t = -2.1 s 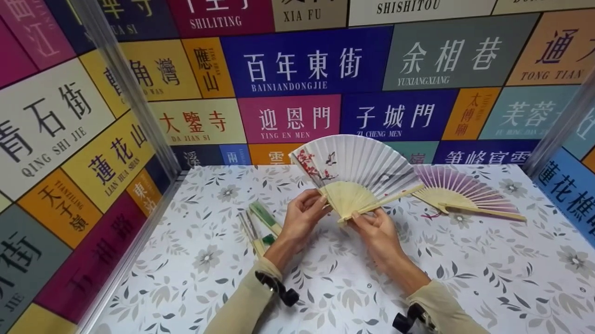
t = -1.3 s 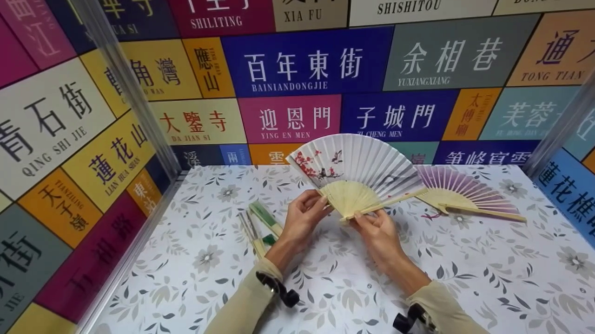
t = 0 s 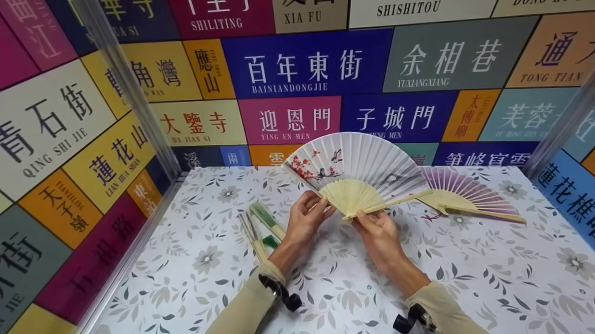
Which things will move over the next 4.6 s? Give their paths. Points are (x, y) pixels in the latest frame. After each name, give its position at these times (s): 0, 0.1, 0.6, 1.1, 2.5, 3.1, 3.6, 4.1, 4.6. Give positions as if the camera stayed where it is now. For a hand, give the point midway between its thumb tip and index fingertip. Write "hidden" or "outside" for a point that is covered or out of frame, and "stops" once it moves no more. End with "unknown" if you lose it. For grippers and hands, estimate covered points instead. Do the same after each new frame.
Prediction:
left hand: (332, 192) (333, 192) (333, 193) (332, 194) (332, 194) (330, 192) (328, 193) (323, 192) (320, 193)

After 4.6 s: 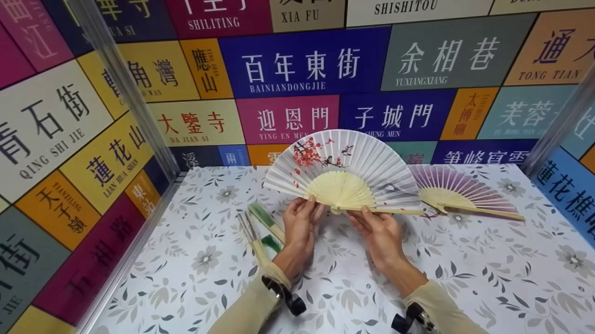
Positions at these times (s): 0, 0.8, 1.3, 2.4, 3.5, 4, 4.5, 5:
white folding fan with red blossoms: (343, 170) (350, 188) (355, 196) stops
left hand: (319, 192) (323, 202) (327, 204) (322, 203) (330, 209) (295, 196) (272, 205) (272, 207)
right hand: (368, 202) (375, 209) (380, 210) (380, 211) (344, 229) (319, 239) (299, 240) (300, 237)

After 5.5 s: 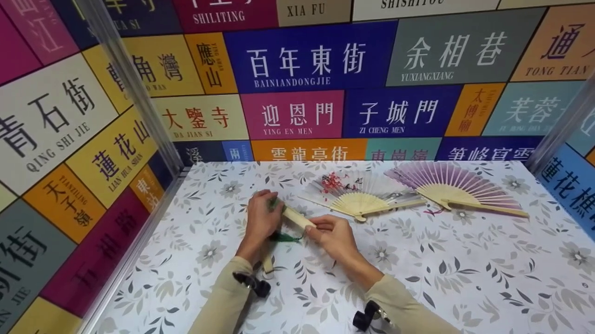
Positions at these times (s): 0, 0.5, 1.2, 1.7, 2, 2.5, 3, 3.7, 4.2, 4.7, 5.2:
green folding fan with tassel: (287, 212) (297, 195) (329, 185) (352, 188) (356, 191) (350, 191) (350, 190) (350, 191) (348, 191) (353, 189) (355, 187)
left hand: (286, 193) (284, 172) (326, 170) (353, 184) (356, 191) (349, 193) stops
right hand: (313, 220) (330, 211) (352, 210) (354, 216) (355, 217) (355, 219) (356, 219) (356, 219) (356, 219) (359, 218) (361, 216)

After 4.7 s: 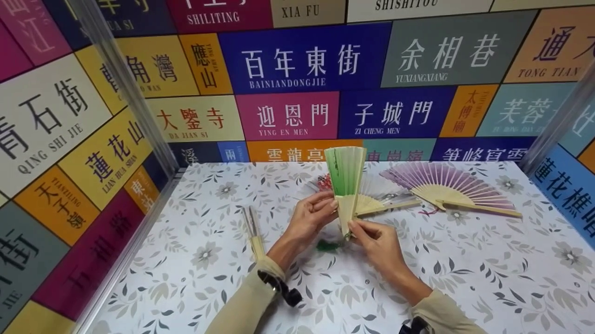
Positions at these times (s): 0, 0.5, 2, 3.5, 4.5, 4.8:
green folding fan with tassel: (346, 190) (348, 188) (352, 186) (358, 184) stops
right hand: (354, 219) (356, 217) (359, 217) (362, 214) stops

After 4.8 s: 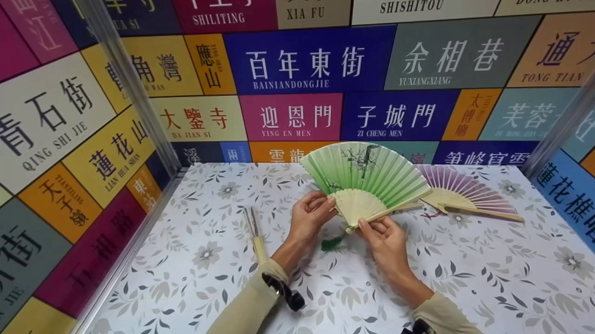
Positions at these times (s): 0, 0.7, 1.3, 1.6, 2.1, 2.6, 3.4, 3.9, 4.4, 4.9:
green folding fan with tassel: (363, 185) (362, 184) (361, 183) (362, 182) (362, 179) (362, 178) (365, 175) (361, 172) stops
left hand: (338, 194) (336, 197) (335, 192) (335, 192) (332, 192) (331, 192) (331, 190) (327, 187) stops

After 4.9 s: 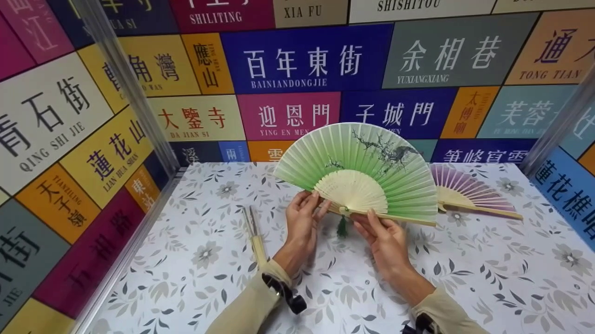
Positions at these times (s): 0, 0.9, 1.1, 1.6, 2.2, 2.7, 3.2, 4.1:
green folding fan with tassel: (356, 169) (354, 169) (354, 170) (365, 178) (384, 197) (406, 216) (423, 231) (429, 243)
left hand: (324, 186) (322, 186) (323, 186) (331, 192) (352, 209) (372, 222) (385, 235) (389, 252)
right hand: (371, 207) (371, 208) (372, 210) (380, 218) (401, 231) (427, 243) (449, 251) (458, 264)

